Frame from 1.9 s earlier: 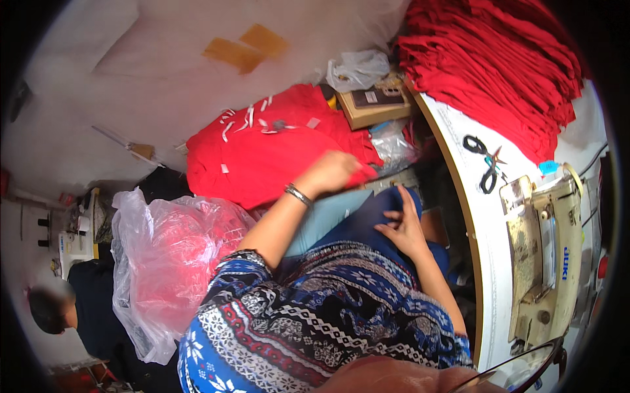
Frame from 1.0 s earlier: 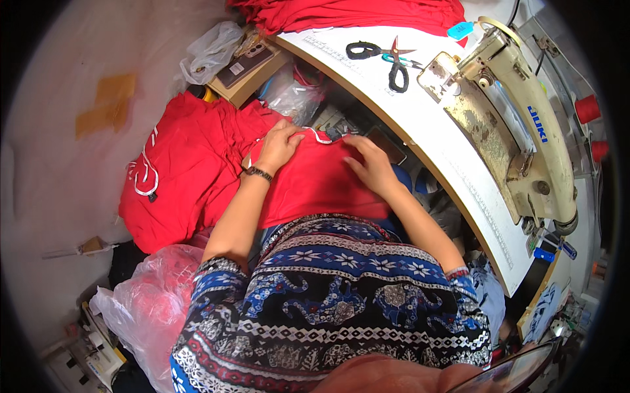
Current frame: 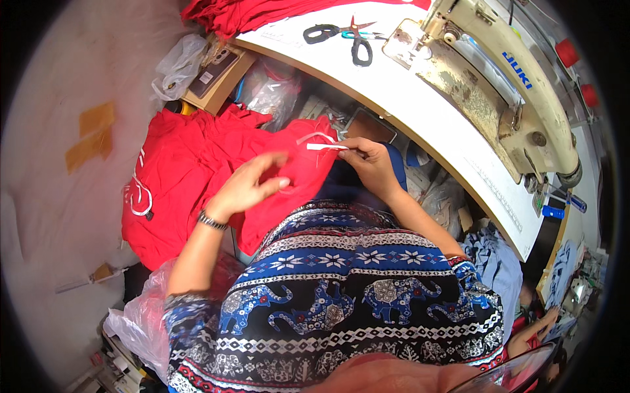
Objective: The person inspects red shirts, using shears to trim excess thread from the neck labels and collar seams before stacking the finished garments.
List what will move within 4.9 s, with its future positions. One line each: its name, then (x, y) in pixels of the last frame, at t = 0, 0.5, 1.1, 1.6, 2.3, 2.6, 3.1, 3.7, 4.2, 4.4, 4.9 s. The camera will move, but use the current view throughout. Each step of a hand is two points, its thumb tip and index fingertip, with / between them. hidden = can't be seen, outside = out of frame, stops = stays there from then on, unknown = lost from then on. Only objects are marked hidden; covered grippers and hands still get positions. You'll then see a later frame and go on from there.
red T-shirt: (285, 182) (289, 165) (277, 161) (283, 159) (289, 153) (275, 155) (273, 153) (279, 150) (291, 137) (310, 150) (325, 180)
left hand: (287, 197)/(288, 173) (330, 207)/(332, 200) (323, 165)/(323, 159) (317, 178)/(321, 173) (318, 193)/(323, 190) (319, 180)/(323, 171) (313, 179)/(314, 175) (318, 176)/(320, 174) (306, 171)/(303, 169) (285, 162)/(280, 158) (298, 138)/(297, 132)
right hand: (340, 154)/(335, 148) (336, 162)/(334, 156) (333, 166)/(334, 161) (344, 168)/(344, 162) (332, 177)/(330, 171) (335, 175)/(327, 163) (336, 175)/(322, 163) (340, 173)/(333, 149) (333, 180)/(335, 155) (314, 195)/(321, 175) (359, 166)/(376, 146)

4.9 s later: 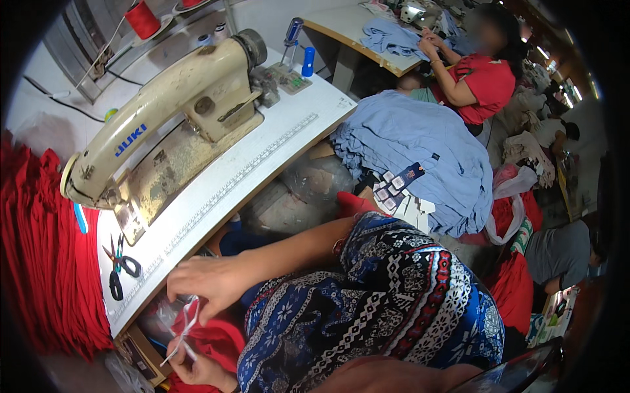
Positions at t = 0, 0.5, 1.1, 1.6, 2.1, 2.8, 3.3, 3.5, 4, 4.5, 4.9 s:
red T-shirt: (215, 339) (223, 337) (228, 342) (218, 337) (216, 342) (219, 342) (216, 335) (213, 339) (215, 335) stops
black-handled shears: (119, 267) (119, 267) (119, 267) (119, 267) (119, 267) (119, 267) (119, 267) (119, 267) (117, 267) (105, 291) (211, 355)
left hand: (185, 343)/(180, 343) (191, 333)/(188, 335) (204, 324)/(186, 325) (206, 324)/(179, 325) (207, 326)/(185, 324) (204, 323)/(197, 326) (187, 315)/(176, 315) (126, 292)/(117, 295) (125, 277)/(118, 279) (112, 295)/(112, 302) (226, 371)/(218, 364)
right hand: (202, 321)/(189, 302) (204, 328)/(196, 324) (227, 341)/(194, 329) (216, 324)/(204, 321) (212, 316)/(211, 317) (213, 314)/(214, 314) (210, 307)/(213, 309) (209, 302)/(211, 305) (207, 295)/(208, 299) (204, 288)/(205, 294) (203, 296)/(205, 300)

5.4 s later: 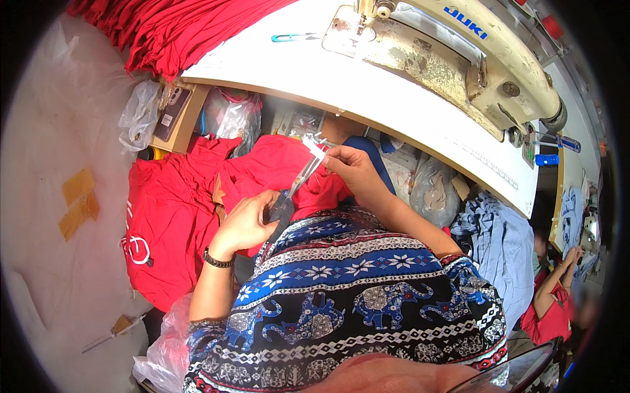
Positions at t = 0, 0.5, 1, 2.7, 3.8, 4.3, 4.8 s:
red T-shirt: (276, 179) (274, 179) (291, 191) (245, 71) (306, 171) (332, 179) (381, 174)
black-handled shears: (291, 193) (295, 196) (280, 114) hidden (316, 48) stops
left hand: (281, 223)/(280, 203) (283, 224)/(283, 207) (274, 135)/(269, 133) (91, 157)/(77, 165) (251, 209)/(257, 200) (277, 228)/(284, 222) (191, 208)/(186, 202)
right hand: (324, 161)/(318, 161) (323, 170)/(318, 175) (344, 147)/(328, 154) outside (399, 180)/(389, 170) (436, 203)/(429, 195) (409, 183)/(403, 170)

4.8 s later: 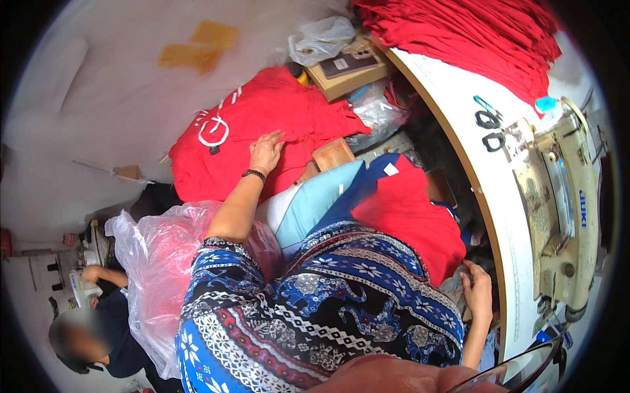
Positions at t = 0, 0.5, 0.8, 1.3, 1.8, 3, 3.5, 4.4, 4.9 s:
red T-shirt: (258, 138) (309, 171) (372, 198) (381, 191) (410, 207) (406, 203) (412, 206) (410, 195) (415, 196)
left hand: (282, 143)/(281, 135) (384, 200)/(392, 194) (360, 155)/(370, 155) (377, 150)/(369, 148) (363, 184)/(363, 179) (401, 211)/(404, 210) (396, 207)/(394, 208) (394, 208)/(400, 204) (394, 215)/(400, 211)
right hand: (464, 276)/(467, 264) (423, 169)/(399, 172) (425, 210)/(435, 195) (439, 215)/(449, 200) (433, 227)/(437, 211) (407, 216)/(410, 217) (422, 216)/(423, 211) (402, 216)/(404, 209) (408, 216)/(408, 206)

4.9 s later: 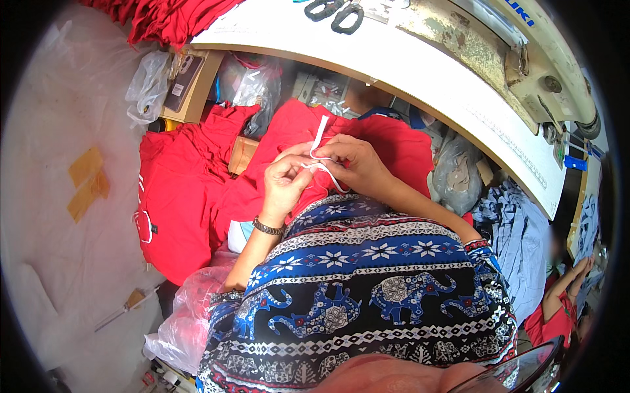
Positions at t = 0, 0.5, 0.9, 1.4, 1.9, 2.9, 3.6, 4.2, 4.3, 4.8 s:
red T-shirt: (283, 160) (285, 160) (284, 160) (304, 163) (315, 156) (310, 155) (320, 157) (303, 151) stops
left hand: (314, 170)/(314, 164) (309, 165)/(306, 162) (303, 159)/(294, 158) (272, 143)/(261, 145) (300, 131)/(289, 132) (335, 138)/(318, 117) (328, 137)/(314, 116) (341, 142)/(337, 127) (344, 143)/(340, 123) (343, 134)/(331, 107)
right hand: (324, 163)/(315, 155) (327, 162)/(319, 153) (323, 161)/(318, 148) (327, 151)/(316, 142) (354, 160)/(356, 135) (327, 140)/(333, 129) (345, 145)/(344, 135) stops

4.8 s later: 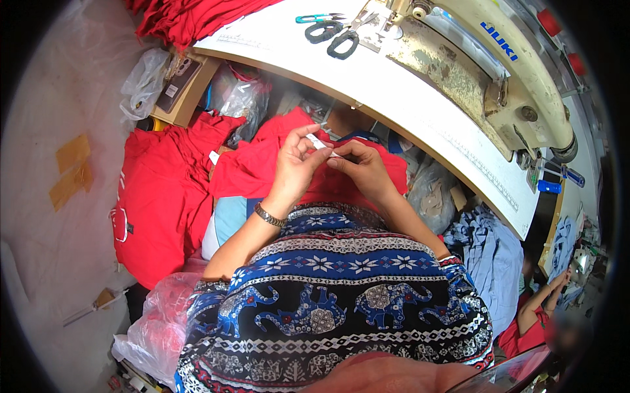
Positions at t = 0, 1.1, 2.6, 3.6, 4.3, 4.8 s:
red T-shirt: (285, 165) (307, 169) (285, 159) (300, 161) (294, 132) (342, 84)
black-handled shears: (341, 32) (341, 32) (292, 180) (303, 35) (329, 39) (329, 39)
left hand: (327, 152)/(318, 126) (326, 60)/(315, 43) (271, 208)/(273, 190) (305, 43)/(295, 30) (159, 128)/(168, 96) (125, 47)/(131, 13)
right hand: (332, 163)/(330, 157) (340, 152)/(335, 152) (331, 157)/(324, 157) (350, 169)/(347, 157) (396, 94)/(391, 80) (527, 91)/(518, 58)

